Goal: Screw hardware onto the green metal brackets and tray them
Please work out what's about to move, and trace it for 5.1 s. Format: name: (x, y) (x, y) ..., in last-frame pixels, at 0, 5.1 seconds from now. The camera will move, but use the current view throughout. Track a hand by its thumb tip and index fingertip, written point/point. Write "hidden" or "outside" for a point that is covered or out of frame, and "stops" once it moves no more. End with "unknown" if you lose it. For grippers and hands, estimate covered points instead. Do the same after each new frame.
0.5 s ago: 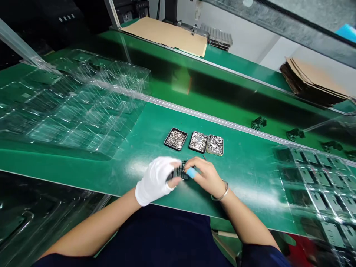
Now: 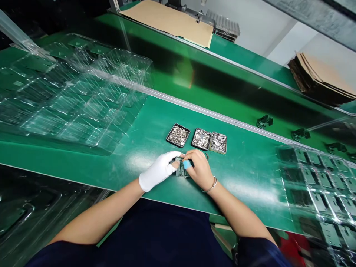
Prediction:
green metal bracket: (181, 168) (258, 114)
right hand: (185, 160)/(184, 162) (185, 185)/(174, 168)

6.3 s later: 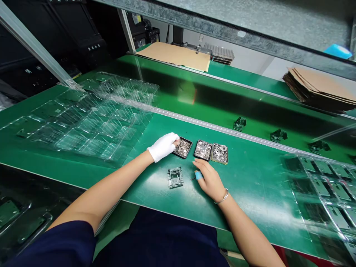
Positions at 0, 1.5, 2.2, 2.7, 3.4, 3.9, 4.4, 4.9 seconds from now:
green metal bracket: (175, 177) (178, 178) (178, 177) (179, 173) (179, 173) (182, 180) (184, 182) (185, 182)
black hex key: hidden (196, 177) (197, 175) (211, 167) stops
left hand: (178, 142)/(178, 146) (177, 184)/(179, 166) (175, 172)/(176, 173) (182, 178)/(180, 181) (176, 188)/(178, 191) (185, 182)/(186, 170) (187, 185)/(188, 172) (187, 187)/(188, 173)
right hand: (198, 173)/(192, 164) (199, 168)/(195, 165) (199, 168)/(195, 167) (191, 187)/(184, 181) (187, 191)/(186, 192) (193, 177)/(192, 180) stops

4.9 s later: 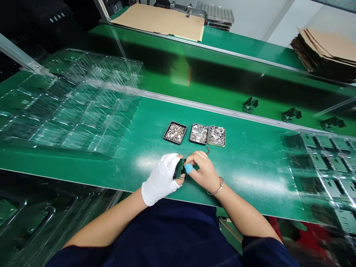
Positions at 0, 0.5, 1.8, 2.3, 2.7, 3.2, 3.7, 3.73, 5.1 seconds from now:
left hand: (183, 172)/(183, 158) (183, 172)/(184, 158) (183, 166)/(184, 155) (178, 162)/(180, 162) (175, 157)/(177, 151) (176, 151)/(179, 149) (189, 150)/(188, 151) (189, 151)/(188, 152) (181, 170)/(181, 156)
right hand: (189, 164)/(187, 167) (190, 163)/(187, 167) (191, 164)/(184, 160) (188, 164)/(180, 160) (204, 137)/(198, 136) (206, 135)/(202, 136) (193, 150)/(187, 152) (193, 152)/(186, 154) (189, 162)/(186, 164)

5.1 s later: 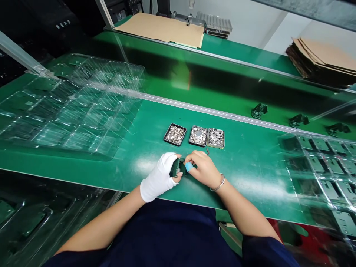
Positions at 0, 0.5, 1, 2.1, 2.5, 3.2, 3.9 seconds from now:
green metal bracket: (178, 168) (179, 173) (179, 176) (175, 163) stops
black hex key: (207, 152) (207, 152) (207, 152) (188, 159) (190, 158) (192, 161) (191, 163)
left hand: (181, 171)/(181, 157) (181, 166)/(181, 163) (179, 165)/(179, 169) (174, 170)/(174, 154) stops
right hand: (188, 163)/(186, 165) (187, 164)/(182, 163) (190, 168)/(182, 167) (195, 164)/(187, 163) (197, 167)/(188, 165) (196, 171)/(189, 170) (195, 173)/(189, 173)

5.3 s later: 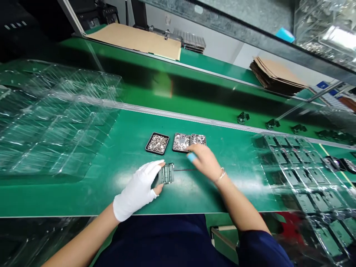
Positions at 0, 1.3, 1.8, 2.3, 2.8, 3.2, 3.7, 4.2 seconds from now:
left hand: (163, 180)/(166, 163) (166, 170)/(168, 157) (165, 168)/(167, 158) (169, 159)/(170, 162) (161, 159)/(158, 166) (154, 161)/(154, 166) (166, 169)/(165, 172) (164, 169)/(169, 165)
right hand: (190, 157)/(184, 153) (206, 143)/(200, 142) (205, 143)/(200, 144) (196, 149)/(190, 148) (180, 156)/(174, 153) (193, 149)/(190, 147) (171, 168)/(169, 169) (171, 168)/(168, 169)

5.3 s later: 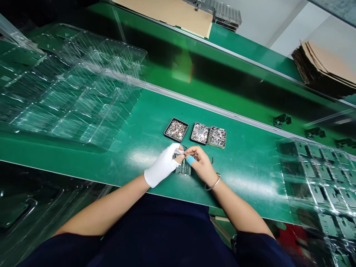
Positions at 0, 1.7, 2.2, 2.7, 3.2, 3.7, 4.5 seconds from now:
green metal bracket: hidden outside outside (56, 97) (179, 158) (180, 167) (181, 166)
left hand: (184, 154)/(184, 152) (139, 127)/(142, 132) unknown

